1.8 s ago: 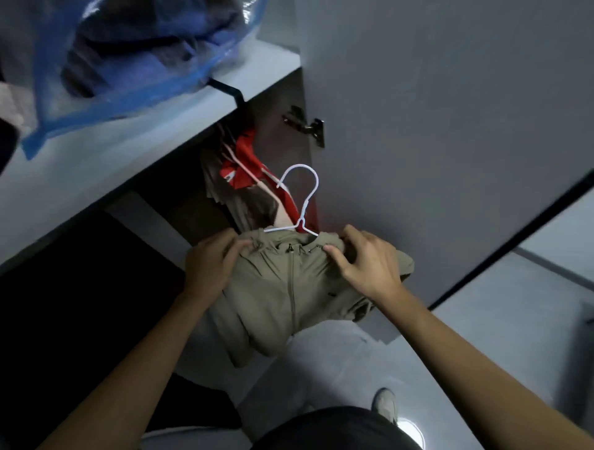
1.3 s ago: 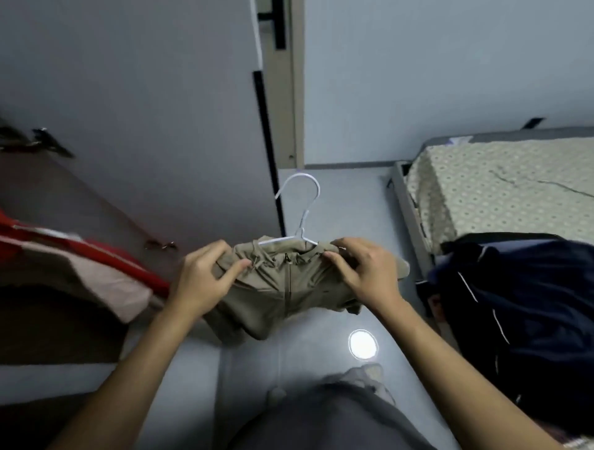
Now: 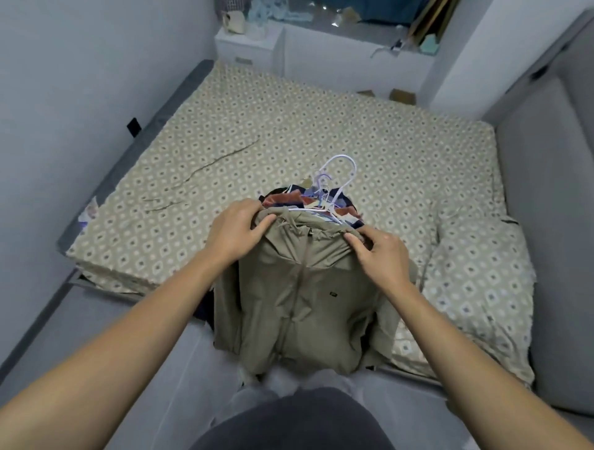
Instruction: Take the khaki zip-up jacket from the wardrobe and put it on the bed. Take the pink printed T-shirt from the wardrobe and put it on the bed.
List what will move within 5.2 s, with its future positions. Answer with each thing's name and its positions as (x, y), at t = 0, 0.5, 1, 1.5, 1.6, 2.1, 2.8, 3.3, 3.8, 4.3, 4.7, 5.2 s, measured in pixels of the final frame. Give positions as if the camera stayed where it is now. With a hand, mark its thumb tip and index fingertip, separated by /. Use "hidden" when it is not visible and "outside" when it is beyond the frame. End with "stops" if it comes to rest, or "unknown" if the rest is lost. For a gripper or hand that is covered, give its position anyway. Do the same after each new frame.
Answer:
khaki zip-up jacket: (299, 297) (298, 296) (298, 296) (307, 258) stops
left hand: (272, 216)/(259, 223) (297, 190)/(287, 191) (270, 195)/(261, 188) (108, 321)/(79, 310) (44, 426)/outside unknown
right hand: (348, 232)/(356, 237) (353, 206)/(354, 206) (325, 197)/(328, 189) (166, 272)/(158, 250) (112, 338)/(101, 311) outside unknown

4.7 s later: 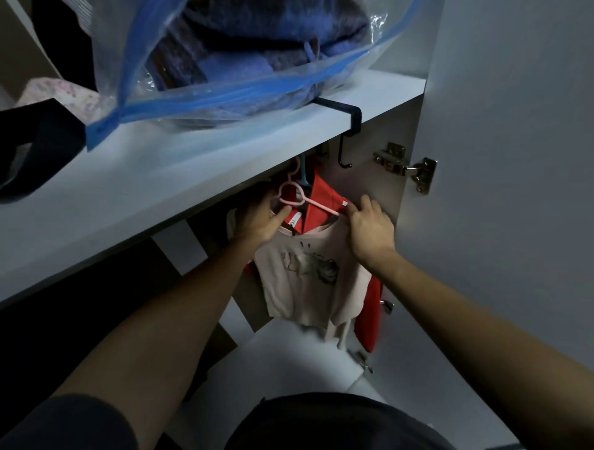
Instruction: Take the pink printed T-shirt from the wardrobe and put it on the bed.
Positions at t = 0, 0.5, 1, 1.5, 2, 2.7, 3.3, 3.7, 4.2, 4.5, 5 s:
pink printed T-shirt: (311, 274) (306, 286) (311, 316) (358, 374) outside hidden hidden hidden hidden hidden hidden
left hand: (289, 208)/(277, 195) (237, 227)/(237, 237) (236, 257)/(233, 273) (311, 304)/(293, 320) outside unknown
right hand: (355, 226)/(354, 218) (348, 212)/(348, 210) (366, 238)/(369, 235) (468, 322)/(479, 332) outside unknown

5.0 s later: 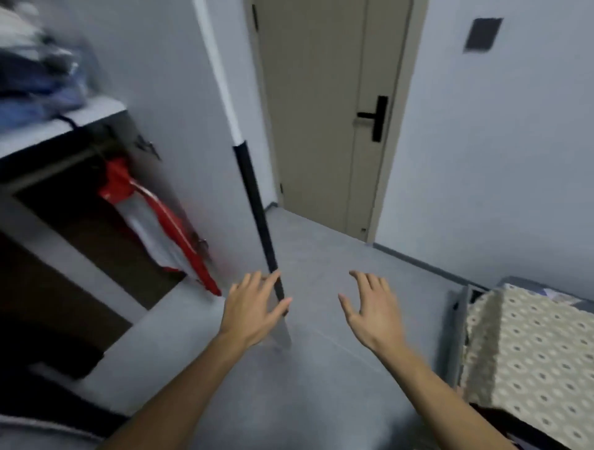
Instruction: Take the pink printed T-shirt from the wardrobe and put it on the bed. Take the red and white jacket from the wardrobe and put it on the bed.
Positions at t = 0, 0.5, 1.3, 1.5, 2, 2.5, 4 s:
red and white jacket: (158, 227) (158, 227) (158, 227) (157, 230) (161, 232) (146, 240) (155, 277)
left hand: (289, 295)/(277, 272) (109, 276)/(99, 267) (111, 199)/(93, 188) (108, 189)/(86, 177) (100, 184)/(82, 181) (73, 189)/(60, 187) (87, 234)/(77, 237)
right hand: (341, 292)/(351, 273) (157, 264)/(166, 252) (129, 192)/(128, 175) (137, 190)/(129, 179) (141, 182)/(134, 178) (133, 183)/(133, 179) (170, 219)/(170, 221)

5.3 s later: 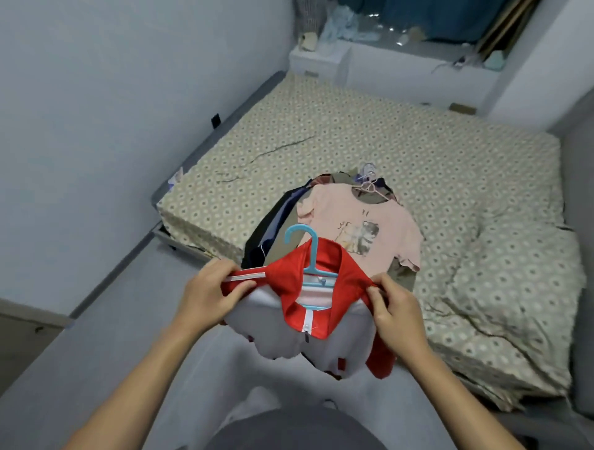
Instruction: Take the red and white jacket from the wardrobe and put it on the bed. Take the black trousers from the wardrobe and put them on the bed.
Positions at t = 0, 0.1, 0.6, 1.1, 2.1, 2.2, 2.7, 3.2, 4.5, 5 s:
red and white jacket: (304, 329) (319, 313) (338, 233) (359, 240) (359, 240) (359, 240) hidden hidden hidden hidden
left hand: (251, 281)/(237, 282) (271, 257)/(261, 256) (320, 158)/(318, 156) (342, 149)/(341, 140) (519, 250)/(564, 243) (542, 325)/outside outside unknown
right hand: (371, 287)/(368, 292) (383, 271)/(381, 275) (410, 179)/(407, 180) (402, 156)/(408, 152) (533, 303)/outside (550, 398)/outside unknown

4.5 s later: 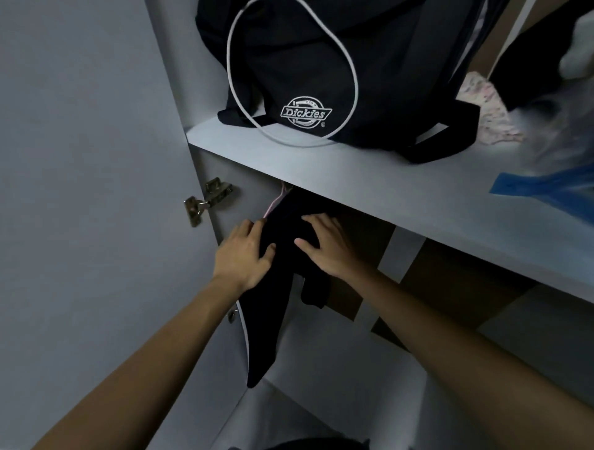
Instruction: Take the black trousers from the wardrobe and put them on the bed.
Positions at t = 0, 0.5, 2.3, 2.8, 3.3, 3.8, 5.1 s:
black trousers: (278, 274) (276, 272) (270, 280) (258, 305) (253, 312) (240, 342) outside
left hand: (273, 244)/(263, 221) (269, 232)/(262, 225) (258, 229)/(250, 238) (244, 253)/(234, 263) (227, 267)/(218, 277) (199, 304)/(185, 321) unknown
right hand: (297, 239)/(304, 218) (289, 214)/(296, 189) (291, 192)/(300, 193) (287, 216)/(291, 212) (282, 229)/(286, 231) (259, 262)/(272, 263) unknown

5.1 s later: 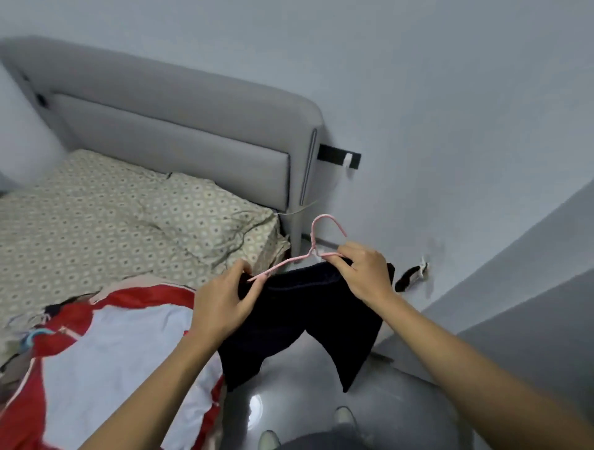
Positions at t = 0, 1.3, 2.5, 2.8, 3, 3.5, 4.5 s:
black trousers: (302, 311) (94, 373) (79, 341) (94, 347) (98, 347) (104, 351) (22, 356)
left hand: (263, 276)/(247, 280) outside outside outside outside (12, 398)/outside outside
right hand: (325, 251)/(337, 265) (86, 298)/(107, 287) (52, 286)/(46, 283) (97, 292)/(89, 288) (96, 288)/(89, 283) (93, 304)/(72, 295) (1, 298)/(8, 295)

